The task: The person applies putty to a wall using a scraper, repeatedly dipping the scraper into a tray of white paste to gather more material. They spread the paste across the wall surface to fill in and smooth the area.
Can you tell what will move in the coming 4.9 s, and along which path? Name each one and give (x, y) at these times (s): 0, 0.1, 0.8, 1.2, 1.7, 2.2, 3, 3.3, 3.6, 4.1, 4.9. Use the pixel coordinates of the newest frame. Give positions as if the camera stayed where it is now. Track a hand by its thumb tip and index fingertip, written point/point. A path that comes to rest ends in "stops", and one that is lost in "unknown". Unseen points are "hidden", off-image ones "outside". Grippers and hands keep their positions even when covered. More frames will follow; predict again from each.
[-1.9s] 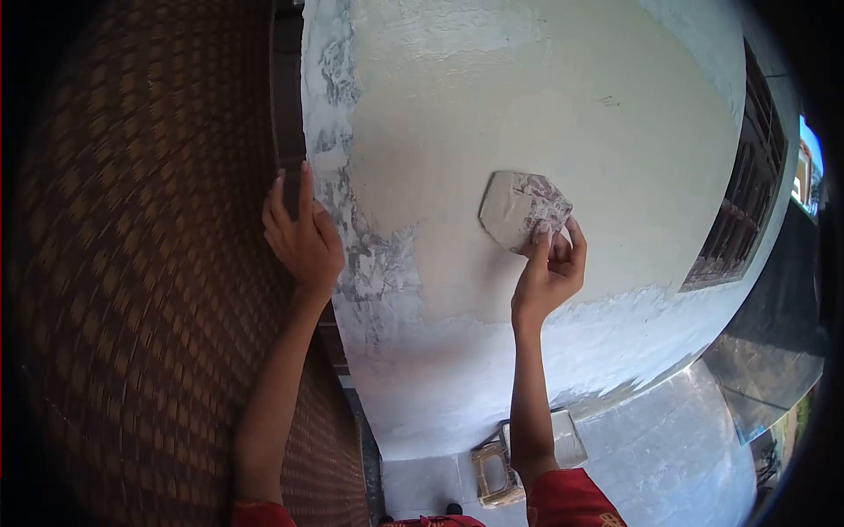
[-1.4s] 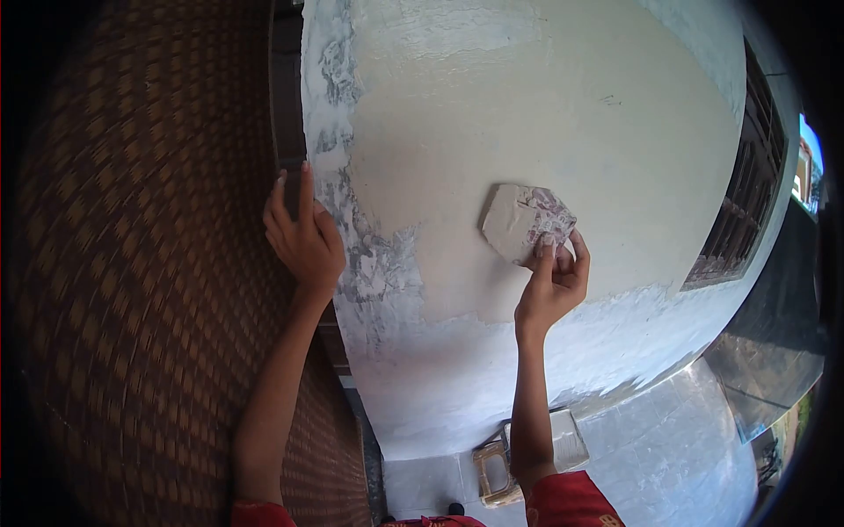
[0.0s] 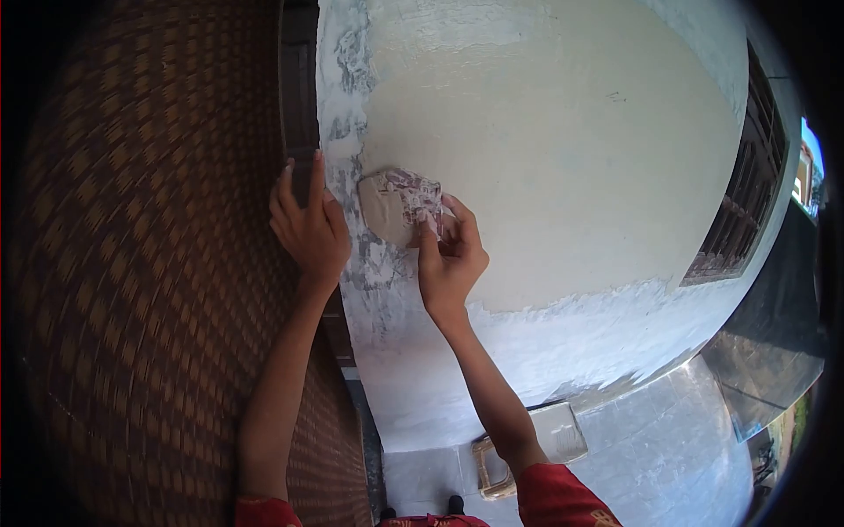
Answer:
putty-covered flat plastic scraper: (402, 208) (426, 206) (579, 303) (613, 432) (623, 518) (606, 483) (575, 444) (568, 448) (568, 450) (572, 448) (661, 376)
left hand: (324, 194)/(320, 154) (322, 194)/(318, 155) (347, 261)/(333, 219) (467, 421)/(463, 395) (550, 509)/(547, 497) (537, 493)/(531, 494) (540, 467)/(533, 473) (540, 468)/(535, 472) (541, 468)/(536, 471) (541, 468)/(538, 471) (579, 459)/(560, 449)
right hand: (444, 219)/(464, 198) (449, 218)/(468, 198) (602, 323)/(623, 305) (628, 441)/(638, 431) (632, 523)/(636, 519) (612, 487)/(621, 481) (580, 440)/(575, 436) (575, 444)/(569, 442) (574, 445)/(568, 443) (576, 441)/(568, 439) (674, 374)/(664, 366)

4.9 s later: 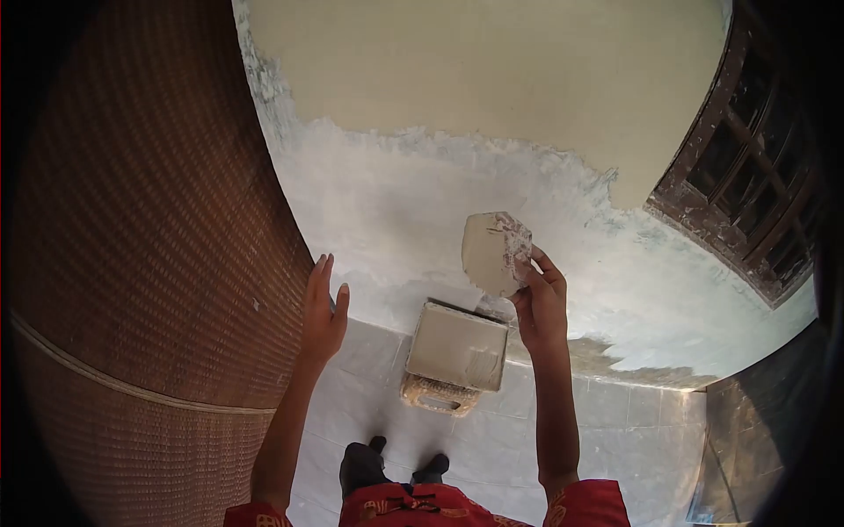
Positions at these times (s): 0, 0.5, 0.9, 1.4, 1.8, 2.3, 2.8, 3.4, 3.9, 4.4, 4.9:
putty-covered flat plastic scraper: (496, 253) (330, 32) (311, 35) (271, 31) (250, 68) (282, 82) (290, 93) (271, 94) (286, 57) (260, 66) (286, 42)
left hand: (343, 288)/(329, 260) (160, 106)/(149, 75) (192, 85)/(185, 60) (221, 60)/(218, 38) (245, 58)/(242, 38) (254, 56)/(254, 37) stops
right hand: (520, 261)/(514, 246) (345, 35)/(351, 31) (317, 32)/(325, 29) (278, 34)/(279, 30) (261, 84)/(247, 70) (280, 106)/(268, 95) (291, 117)/(277, 108) (280, 105)/(280, 85) (295, 63)/(300, 40) (274, 70)/(270, 47) (291, 50)/(298, 28)

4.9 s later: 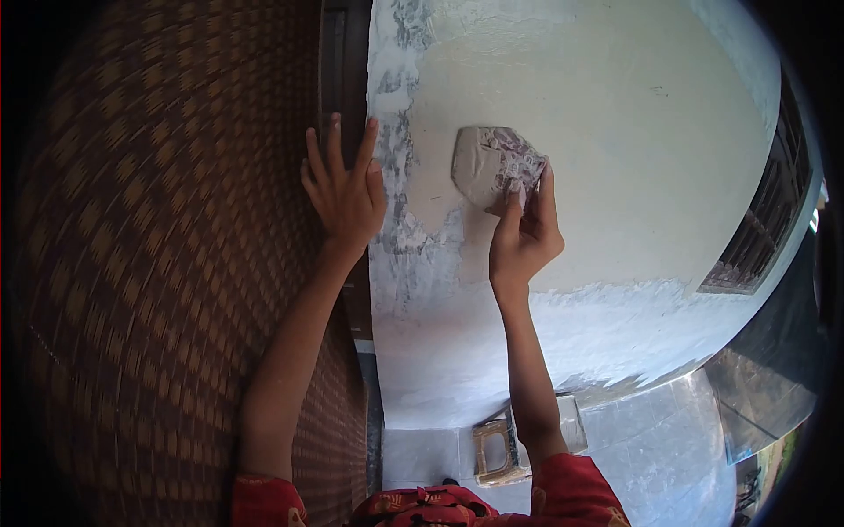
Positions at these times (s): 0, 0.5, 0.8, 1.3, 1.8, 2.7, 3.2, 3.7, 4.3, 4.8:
putty-covered flat plastic scraper: (497, 169) (452, 165) (438, 196) (451, 202) (504, 216) (546, 224) (560, 212) (545, 217) (489, 198) (457, 162)
right hand: (510, 187)/(540, 157) (478, 184)/(501, 149) (461, 216)/(479, 180) (480, 222)/(500, 190) (519, 236)/(541, 212) (556, 242)/(578, 223) (576, 234)/(595, 216) (559, 236)/(580, 214) (508, 220)/(532, 193) (479, 183)/(503, 152)

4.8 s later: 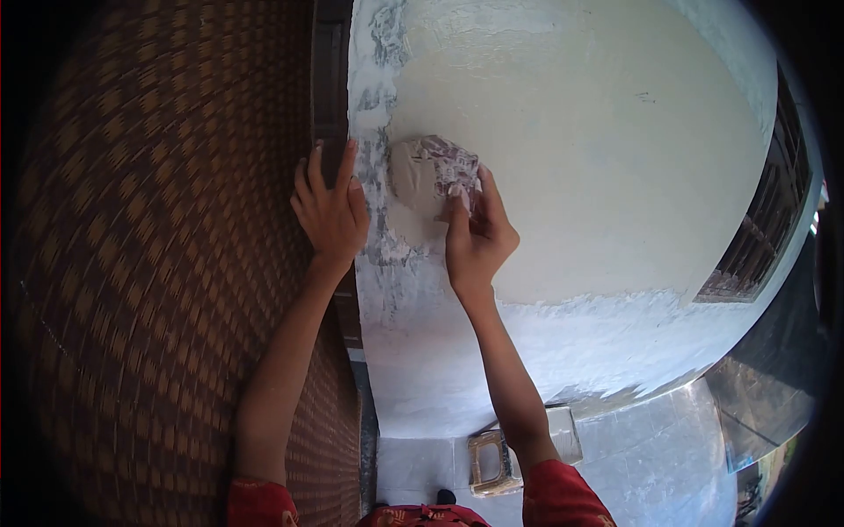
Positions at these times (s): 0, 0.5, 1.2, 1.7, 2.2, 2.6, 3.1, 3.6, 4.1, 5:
putty-covered flat plastic scraper: (434, 177) (424, 184) (522, 217) (523, 223) (533, 207) (515, 199) (535, 199) (564, 202) (563, 201) (556, 225)
right hand: (456, 196)/(479, 166) (449, 202)/(470, 172) (539, 239)/(559, 219) (538, 243)/(560, 225) (550, 230)/(570, 214) (533, 217)/(552, 199) (547, 217)/(563, 199) (580, 220)/(599, 203) (581, 217)/(595, 204) (573, 239)/(587, 225)

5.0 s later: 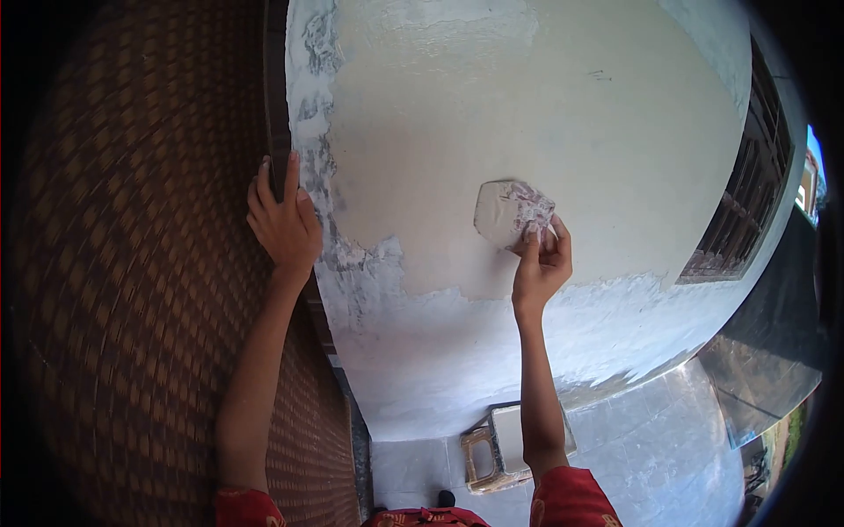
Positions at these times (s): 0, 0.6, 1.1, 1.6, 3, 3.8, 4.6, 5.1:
putty-covered flat plastic scraper: (513, 216) (553, 213) (484, 215) (455, 188) (608, 397) (647, 499) (602, 435) (576, 434)
left hand: (299, 191)/(291, 154) (300, 192)/(291, 154) (299, 193)/(296, 154) (296, 193)/(294, 154) (399, 380)/(385, 344) (572, 496)/(573, 477) (553, 483)/(541, 479) (536, 469)/(528, 475)
right hand: (533, 229)/(547, 214) (563, 229)/(580, 214) (503, 231)/(518, 212) (479, 204)/(495, 184) (627, 421)/(647, 398) (656, 505)/(658, 500) (610, 434)/(612, 426) (583, 432)/(581, 425)

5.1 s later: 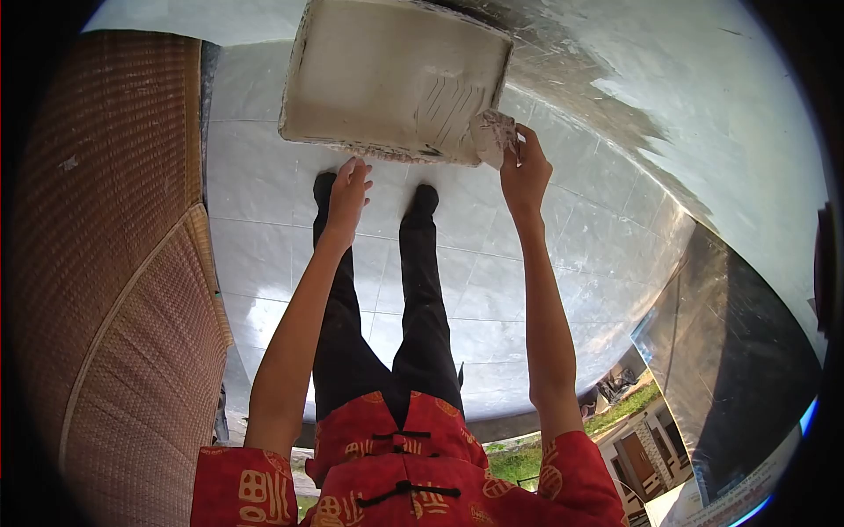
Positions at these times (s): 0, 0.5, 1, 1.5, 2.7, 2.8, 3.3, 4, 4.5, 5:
putty-covered flat plastic scraper: (493, 137) (465, 137) (455, 143) (441, 136) (510, 60) hidden hidden hidden hidden hidden
left hand: (360, 159)/(357, 158) (354, 137)/(357, 143) (358, 139)/(367, 142) (358, 140)/(369, 140) (275, 139)/(285, 114) (93, 109)/(132, 42) unknown
right hand: (511, 146)/(517, 128) (484, 139)/(477, 120) (474, 143)/(462, 129) (461, 136)/(446, 115) (595, 66)/(560, 6) unknown

